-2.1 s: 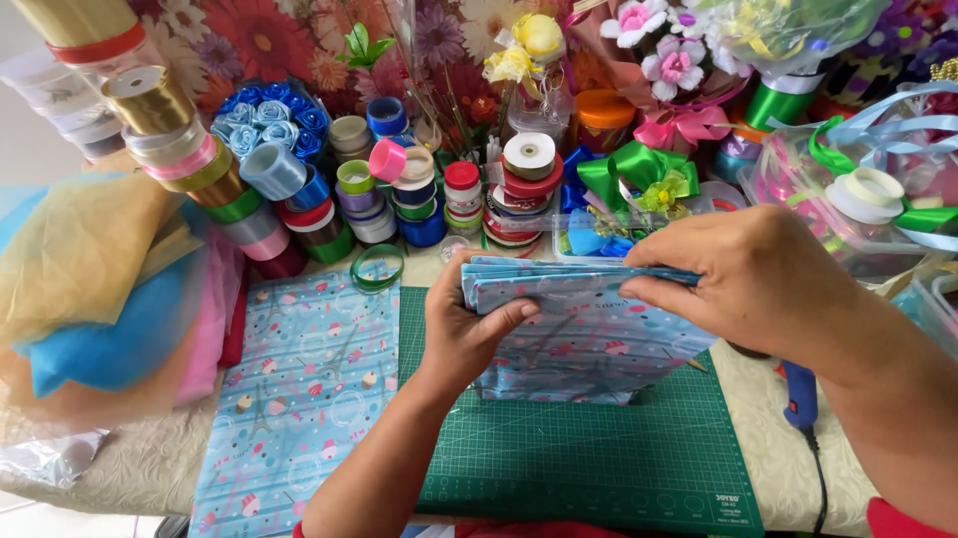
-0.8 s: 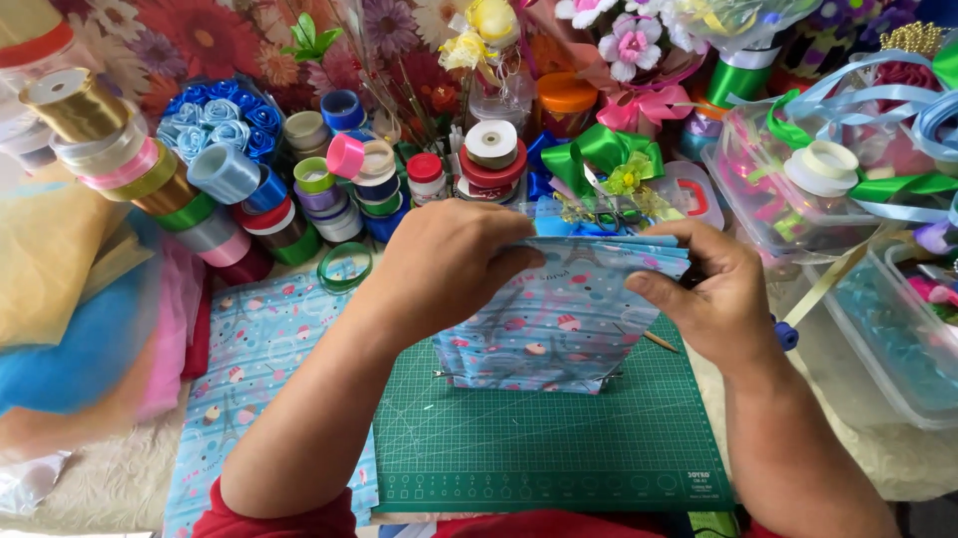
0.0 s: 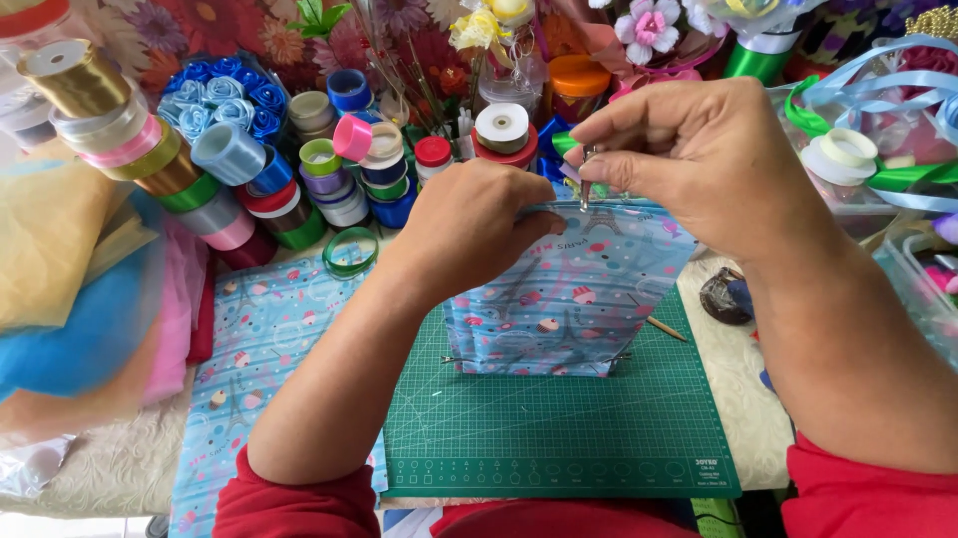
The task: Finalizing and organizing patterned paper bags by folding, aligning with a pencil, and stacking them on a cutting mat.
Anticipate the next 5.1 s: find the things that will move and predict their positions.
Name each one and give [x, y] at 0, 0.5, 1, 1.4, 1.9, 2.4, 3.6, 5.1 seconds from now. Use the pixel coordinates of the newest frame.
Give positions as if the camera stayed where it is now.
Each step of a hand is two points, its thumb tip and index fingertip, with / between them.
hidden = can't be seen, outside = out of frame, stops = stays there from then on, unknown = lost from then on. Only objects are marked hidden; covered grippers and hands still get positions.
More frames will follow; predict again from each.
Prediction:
stack of blue patterned paper bags: [557, 291] [556, 286] [555, 282] [551, 286] [543, 250] [520, 277] [507, 323] [594, 252]
silver metal hair clip: [584, 191] [580, 182] [569, 175] [560, 212] [517, 170] hidden hidden hidden
silver metal hair clip: [620, 357] [619, 352] [618, 349] [615, 349] [640, 314] [605, 366] hidden [757, 268]
silver metal hair clip: [452, 359] [453, 355] [451, 352] [451, 352] [469, 339] [683, 264] [613, 282] [488, 186]
left hand: [559, 222]/[523, 225] [559, 217]/[527, 219] [558, 214]/[531, 211] [554, 217]/[536, 211] [514, 184]/[496, 186] [372, 268]/[375, 281] [606, 323]/[588, 306] [507, 209]/[503, 201]
right hand: [575, 168]/[571, 133] [572, 153]/[578, 141] [561, 147]/[575, 136] [562, 185]/[559, 183] [596, 213]/[684, 25] [631, 313]/[658, 233] [631, 301]/[634, 283] [717, 318]/[770, 212]

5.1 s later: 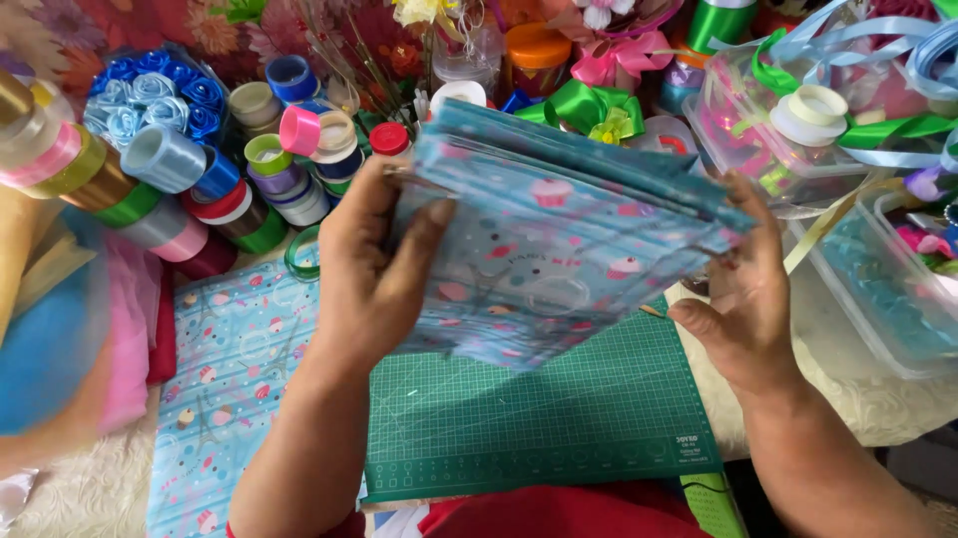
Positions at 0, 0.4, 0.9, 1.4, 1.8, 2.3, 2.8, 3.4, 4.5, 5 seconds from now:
stack of blue patterned paper bags: [546, 247] [515, 275] [511, 295] [522, 299] [510, 303] [511, 306] [507, 312] [508, 302] [497, 349] [495, 346]
silver metal hair clip: [716, 254] [651, 250] [633, 276] [630, 279] [653, 270] [616, 274] [609, 270] [635, 247] [560, 260] [557, 262]
silver metal hair clip: [425, 184] [378, 231] hidden hidden hidden hidden hidden hidden [425, 268] [426, 271]
left hand: [444, 209]/[439, 201] [394, 238]/[384, 204] [585, 314]/[616, 188] [599, 298]/[580, 259] [579, 288]/[552, 251] [594, 282]/[585, 246] [591, 269]/[592, 245] [598, 282]/[574, 127] [489, 335]/[474, 292] [493, 349]/[480, 303]
right hand: [681, 306]/[732, 188] [609, 291]/[623, 250] [600, 297]/[603, 283] [641, 300]/[656, 273] [685, 296]/[698, 292] [638, 284]/[644, 280] [628, 278]/[637, 276] [595, 258]/[607, 248] [513, 318]/[516, 272] [498, 344]/[499, 302]

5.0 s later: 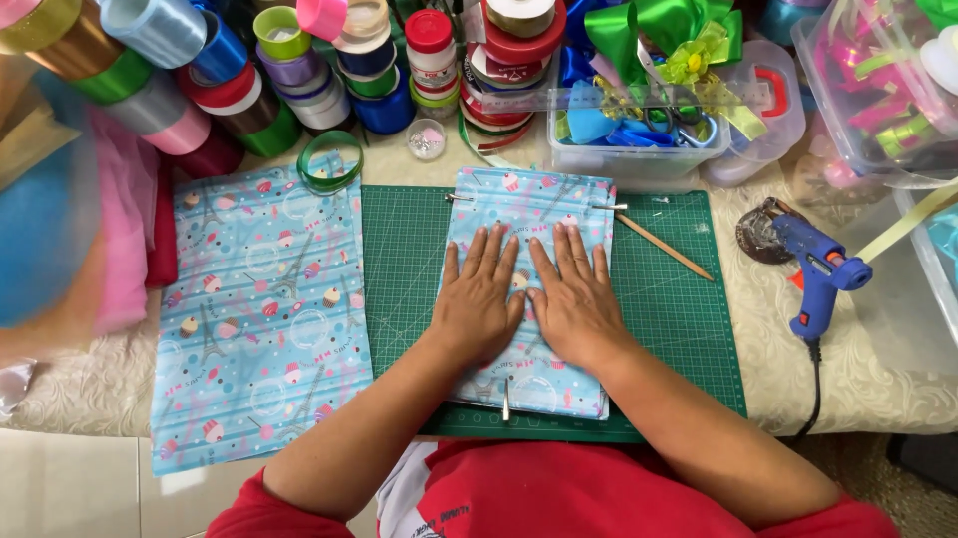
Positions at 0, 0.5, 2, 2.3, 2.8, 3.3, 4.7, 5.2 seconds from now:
stack of blue patterned paper bags: [528, 291] [528, 291] [490, 277] [474, 255] [538, 299] [547, 304] outside outside
silver metal hair clip: [506, 399] [506, 399] hidden hidden hidden hidden hidden outside
silver metal hair clip: [460, 199] [460, 199] [452, 134] [654, 187] [692, 301] [676, 300] hidden hidden
left hand: [524, 293]/[515, 242] [517, 353]/[499, 293] [387, 402]/[381, 383] [303, 317]/[303, 275] [417, 356]/[422, 310] [480, 321]/[481, 292] unknown
right hand: [529, 289]/[534, 243] [544, 350]/[542, 296] [523, 168]/[523, 100] [639, 225]/[656, 198] [667, 322]/[660, 288] [650, 312]/[649, 293] outside outside

